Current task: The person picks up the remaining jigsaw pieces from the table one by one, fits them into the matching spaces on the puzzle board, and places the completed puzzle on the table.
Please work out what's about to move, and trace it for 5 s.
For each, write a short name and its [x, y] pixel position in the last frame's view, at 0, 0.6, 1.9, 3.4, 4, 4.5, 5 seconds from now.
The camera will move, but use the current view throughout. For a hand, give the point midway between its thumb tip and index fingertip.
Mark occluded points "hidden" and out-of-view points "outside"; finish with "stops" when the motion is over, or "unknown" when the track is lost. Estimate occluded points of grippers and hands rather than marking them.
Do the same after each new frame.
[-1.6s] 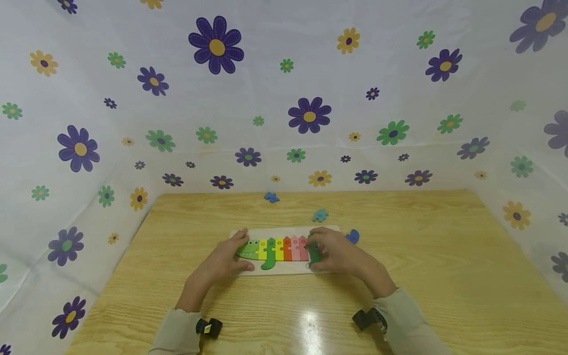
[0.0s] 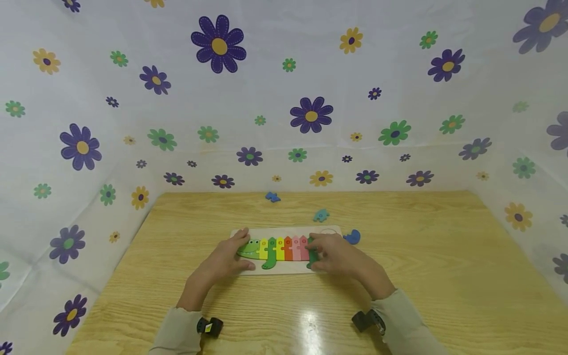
right hand: [309, 255] [308, 255] [314, 235] [295, 210] [287, 206] [281, 202] [276, 200]

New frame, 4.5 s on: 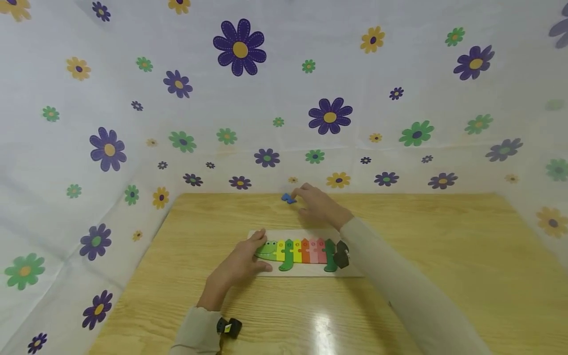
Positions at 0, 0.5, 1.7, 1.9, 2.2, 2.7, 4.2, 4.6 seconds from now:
blue crocodile body puzzle piece: [288, 198] [288, 199] [289, 203] [291, 203] [294, 205] [302, 206] [320, 214] [324, 218]
right hand: [297, 204] [292, 202] [288, 207] [290, 209] [293, 211] [301, 211] [318, 213] [324, 215]

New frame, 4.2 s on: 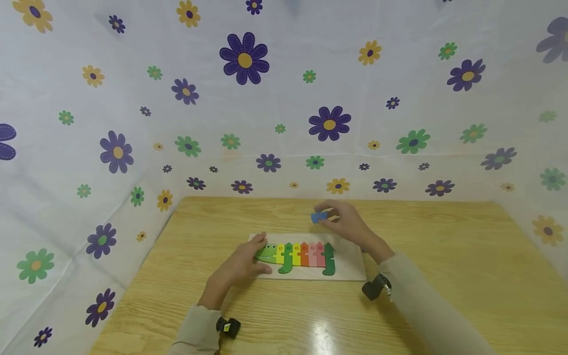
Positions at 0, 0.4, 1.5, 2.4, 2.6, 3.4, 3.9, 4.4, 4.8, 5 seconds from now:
blue crocodile body puzzle piece: [319, 217] [324, 221] [336, 223] [341, 226] [345, 228] [356, 228] [365, 226] [365, 229] stops
right hand: [317, 216] [324, 218] [334, 223] [337, 226] [343, 230] [353, 228] [360, 227] [361, 230] stops

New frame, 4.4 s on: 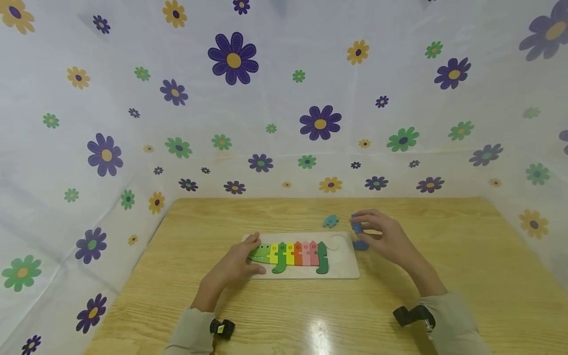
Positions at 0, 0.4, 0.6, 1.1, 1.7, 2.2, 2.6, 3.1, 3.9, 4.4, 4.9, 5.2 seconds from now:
blue crocodile body puzzle piece: [357, 227] [356, 229] [357, 230] [354, 233] [350, 237] [349, 239] [345, 242] [343, 245] [339, 249] [336, 252] [334, 255] [333, 256]
right hand: [353, 228] [351, 231] [352, 231] [351, 234] [346, 237] [345, 239] [342, 243] [340, 245] [337, 249] [334, 252] stops

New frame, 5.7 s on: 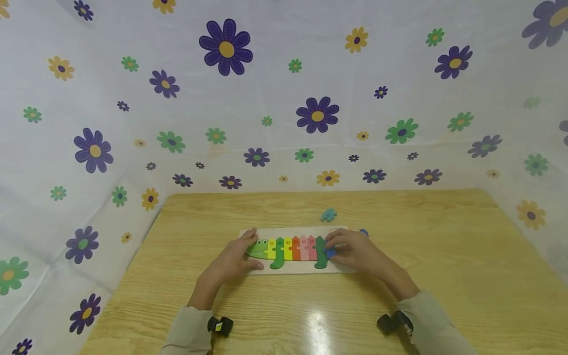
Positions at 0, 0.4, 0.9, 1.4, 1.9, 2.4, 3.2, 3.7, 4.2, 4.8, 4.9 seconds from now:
right hand: [329, 252] [329, 252] [330, 252] [330, 252] [330, 253] [332, 245] [341, 229] [344, 222] [339, 215] [332, 215] [331, 214]

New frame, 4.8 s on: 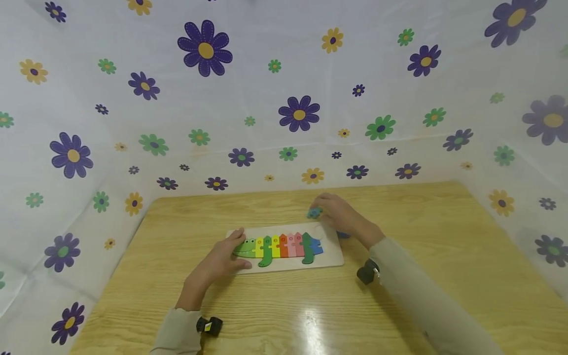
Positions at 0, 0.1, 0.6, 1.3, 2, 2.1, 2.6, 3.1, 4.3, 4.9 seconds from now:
small teal puzzle piece: [314, 212] [314, 212] [314, 213] [321, 211] [330, 210] [330, 210] [337, 209] [343, 205] [348, 208] [351, 212]
right hand: [317, 211] [317, 211] [314, 214] [318, 214] [326, 212] [326, 212] [334, 208] [339, 203] [344, 209] [346, 212]

